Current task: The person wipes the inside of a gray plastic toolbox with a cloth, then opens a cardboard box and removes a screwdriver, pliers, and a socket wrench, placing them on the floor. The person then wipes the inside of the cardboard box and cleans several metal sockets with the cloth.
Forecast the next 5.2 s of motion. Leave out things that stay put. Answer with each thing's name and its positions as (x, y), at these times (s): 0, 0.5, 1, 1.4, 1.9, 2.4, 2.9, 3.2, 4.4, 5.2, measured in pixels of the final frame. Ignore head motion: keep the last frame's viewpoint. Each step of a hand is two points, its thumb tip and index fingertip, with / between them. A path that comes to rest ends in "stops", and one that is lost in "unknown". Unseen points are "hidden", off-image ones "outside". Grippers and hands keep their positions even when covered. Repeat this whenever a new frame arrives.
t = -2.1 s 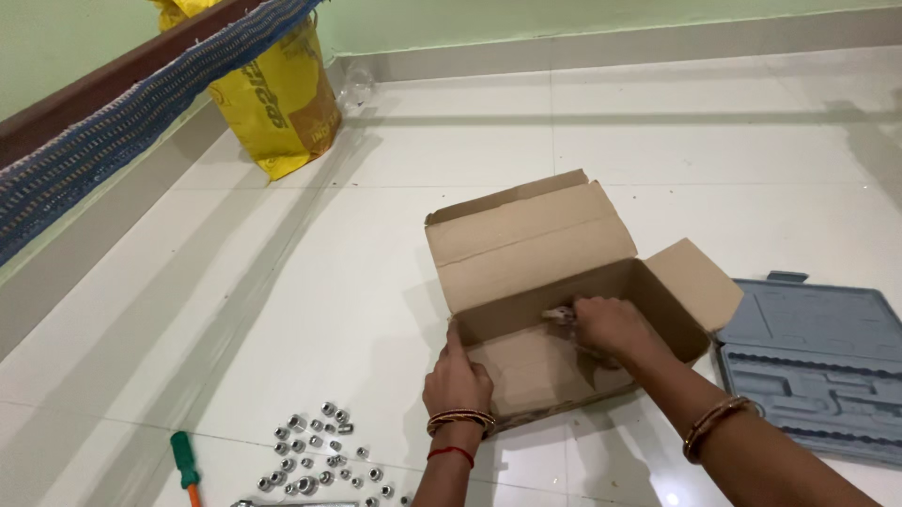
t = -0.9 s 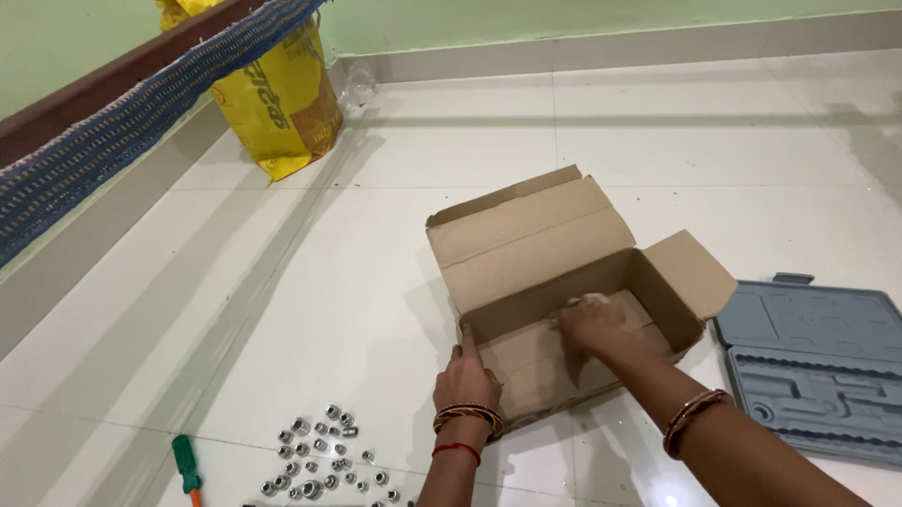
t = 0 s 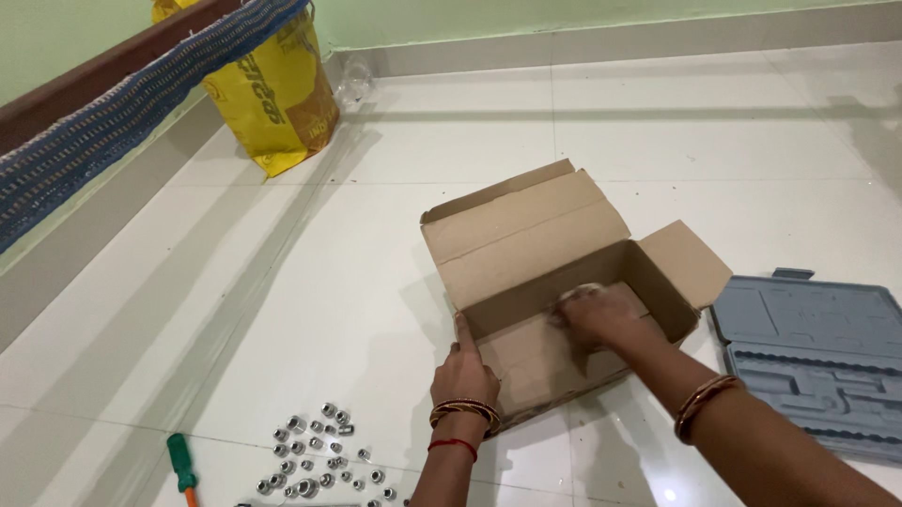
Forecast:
beige cleaning cloth: (572, 306) (520, 341) (512, 395) (586, 350) (565, 372) (503, 391) (643, 332) (605, 332) (585, 300) (555, 312)
right hand: (581, 351)/(569, 315) (526, 356)/(520, 338) (530, 403)/(512, 396) (590, 330)/(592, 309) (581, 381)/(567, 364) (509, 405)/(505, 402) (618, 318)/(615, 307) (618, 370)/(613, 334) (592, 310)/(594, 300) (573, 313)/(579, 317)

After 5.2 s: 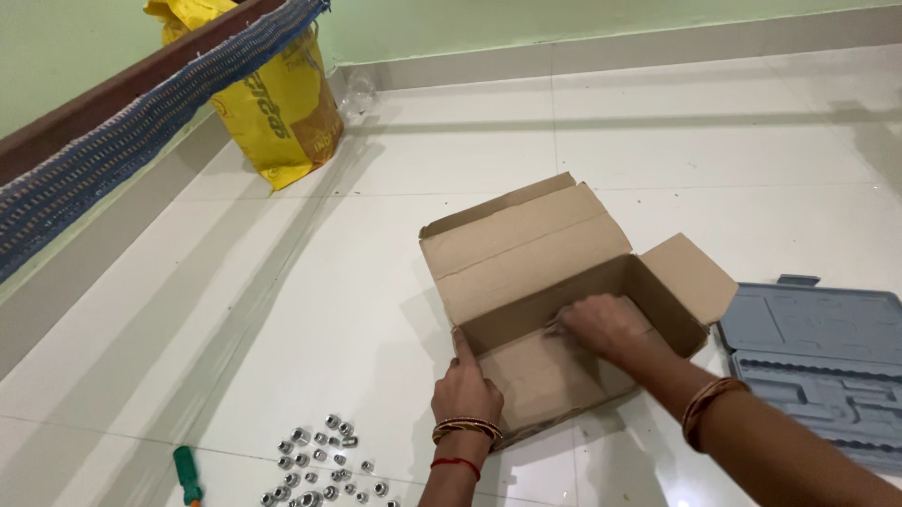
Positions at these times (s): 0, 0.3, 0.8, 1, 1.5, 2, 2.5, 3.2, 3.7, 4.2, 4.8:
cardboard box: (562, 313) (564, 314) (564, 312) (564, 315) (564, 317) (562, 317) (560, 316) (569, 327) (567, 343) stops
beige cleaning cloth: (558, 324) (591, 312) (488, 363) (516, 348) (534, 342) (506, 407) (581, 385) (623, 446) outside outside outside
left hand: (479, 385)/(449, 328) (479, 384)/(451, 329) (481, 381)/(454, 327) (478, 383)/(452, 329) (479, 383)/(453, 330) (480, 381)/(451, 330) (471, 376)/(444, 330) (494, 415)/(470, 371) outside/(558, 487) outside outside
right hand: (576, 324)/(583, 328) (593, 324)/(606, 313) (508, 381)/(498, 368) (528, 353)/(515, 339) (547, 357)/(555, 351) (517, 419)/(511, 403) (597, 371)/(574, 378) (636, 451)/(618, 416) outside/(668, 477) outside outside

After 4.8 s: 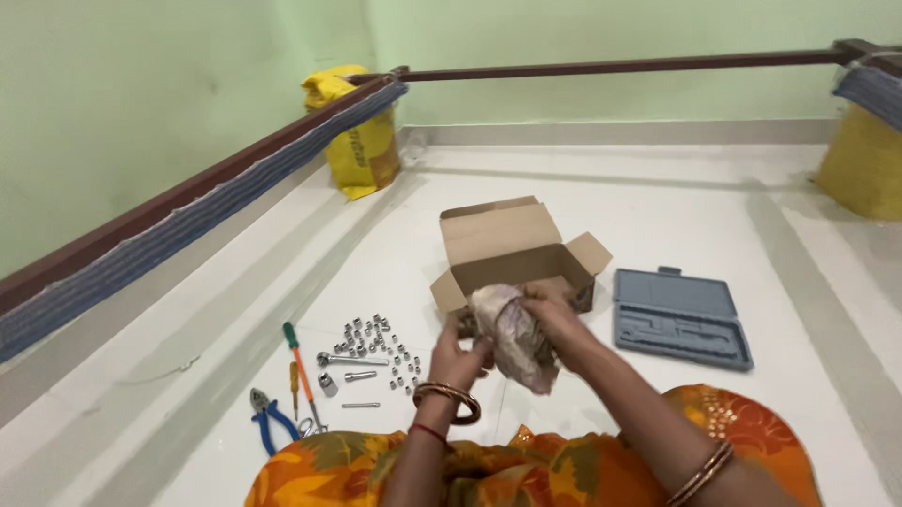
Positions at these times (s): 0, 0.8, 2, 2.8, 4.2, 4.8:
beige cleaning cloth: (513, 335) (501, 369) (489, 395) (493, 369) (500, 363) (515, 374)
thin metal rod: (361, 406) (361, 406) (436, 376) (484, 354) (484, 366) (492, 348)
left hand: (487, 333)/(477, 315) (431, 373)/(438, 368) (432, 387)/(436, 384) (482, 366)/(489, 370) (486, 375)/(493, 391) (494, 366)/(505, 386)
right hand: (525, 299)/(518, 296) (501, 351)/(500, 344) (491, 372)/(499, 365) (492, 339)/(481, 358) (488, 351)/(482, 347) (517, 336)/(505, 336)

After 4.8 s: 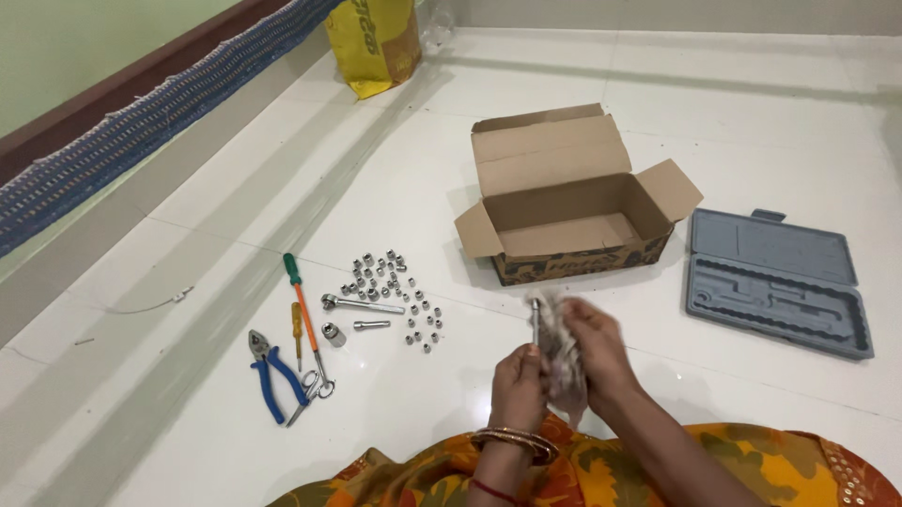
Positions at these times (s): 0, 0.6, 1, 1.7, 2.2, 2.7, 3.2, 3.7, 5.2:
beige cleaning cloth: (561, 359) (544, 376) (549, 380) (547, 361) (556, 368) (565, 359) (561, 375) (567, 374) (573, 390)
thin metal rod: (536, 330) (521, 333) (511, 336) (521, 334) (518, 334) (534, 340) (538, 328) (551, 342) (528, 324)
left hand: (533, 344)/(546, 372) (494, 345)/(494, 347) (509, 328)/(504, 327) (518, 332)/(519, 330) (506, 331)/(511, 332) (522, 349)/(525, 355) (537, 351)/(550, 363) (548, 359)/(558, 375) (524, 314)/(529, 320)
right hand: (567, 311)/(550, 307) (533, 333)/(520, 352) (534, 329)/(533, 360) (538, 321)/(536, 344) (538, 328)/(527, 324) (553, 312)/(547, 320) (545, 319)/(529, 333) (558, 318)/(542, 331) (546, 321)/(539, 334)

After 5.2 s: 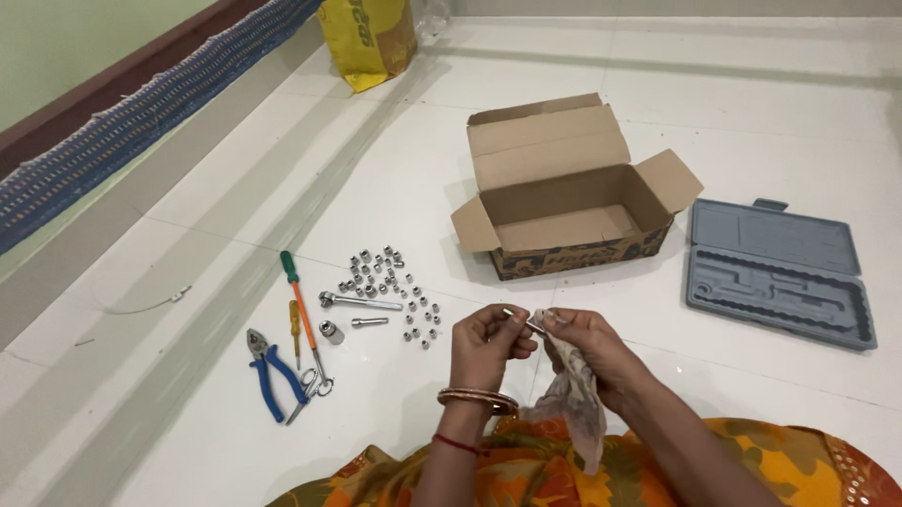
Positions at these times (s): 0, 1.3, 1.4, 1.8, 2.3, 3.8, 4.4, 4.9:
beige cleaning cloth: (574, 387) (557, 390) (559, 392) (571, 389) (589, 381) (662, 367) (652, 363) (565, 347)
thin metal rod: (526, 323) hidden hidden (520, 355) (530, 347) (556, 351) stops
left hand: (522, 311)/(527, 317) (520, 346)/(529, 370) (520, 354)/(528, 376) (507, 356)/(510, 387) (508, 351)/(508, 380) (547, 360)/(540, 358) (508, 364)/(494, 360) (416, 359)/(405, 353)
right hand: (545, 318)/(537, 331) (520, 342)/(517, 340) (526, 347)/(527, 348) (529, 343)/(527, 333) (559, 333)/(557, 334) (614, 311)/(617, 311) (599, 310)/(603, 303) (528, 296)/(536, 297)

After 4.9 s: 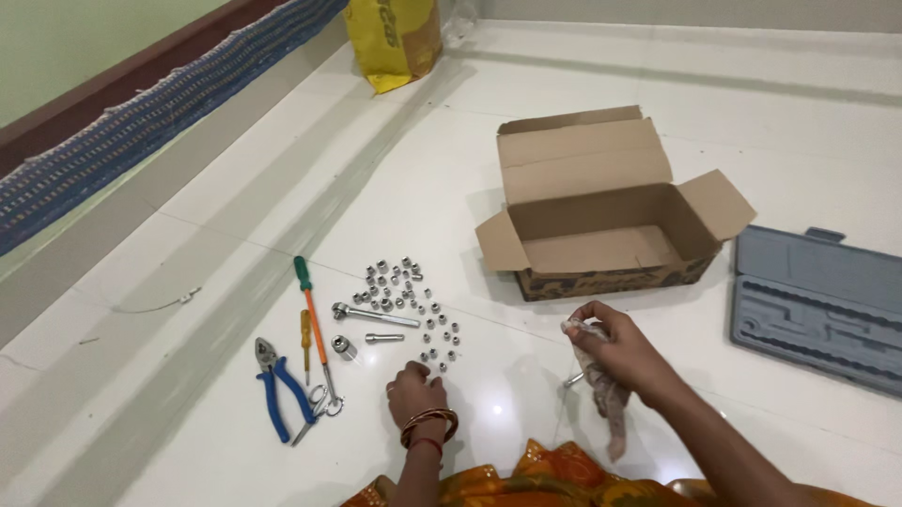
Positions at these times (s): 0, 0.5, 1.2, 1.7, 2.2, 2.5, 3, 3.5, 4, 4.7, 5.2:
beige cleaning cloth: (605, 386) (572, 387) (573, 381) (563, 415) (569, 407) (578, 393) (570, 408) (580, 386) (569, 406) (569, 408) (567, 400)
small metal socket: (443, 366) (442, 363) (546, 359) (546, 358) (545, 357) (545, 357) (547, 364) (527, 365) (534, 363) (546, 361) hidden
left hand: (437, 383)/(425, 375) (448, 366)/(444, 365) (537, 354)/(542, 361) (537, 357)/(542, 370) (554, 366)/(548, 372) (540, 357)/(541, 348) (552, 361)/(538, 355) (524, 351)/(525, 351) (537, 369)/(534, 359) (536, 360)/(536, 350) (545, 362)/(542, 361)
right hand: (566, 327)/(573, 328) (539, 341)/(551, 341) (573, 324)/(561, 327) (555, 369)/(553, 353) (571, 346)/(556, 365) (580, 337)/(567, 350) (561, 358)/(554, 365) (586, 333)/(572, 341) (551, 373)/(542, 361) (567, 348)/(557, 352) (559, 359)/(545, 359)

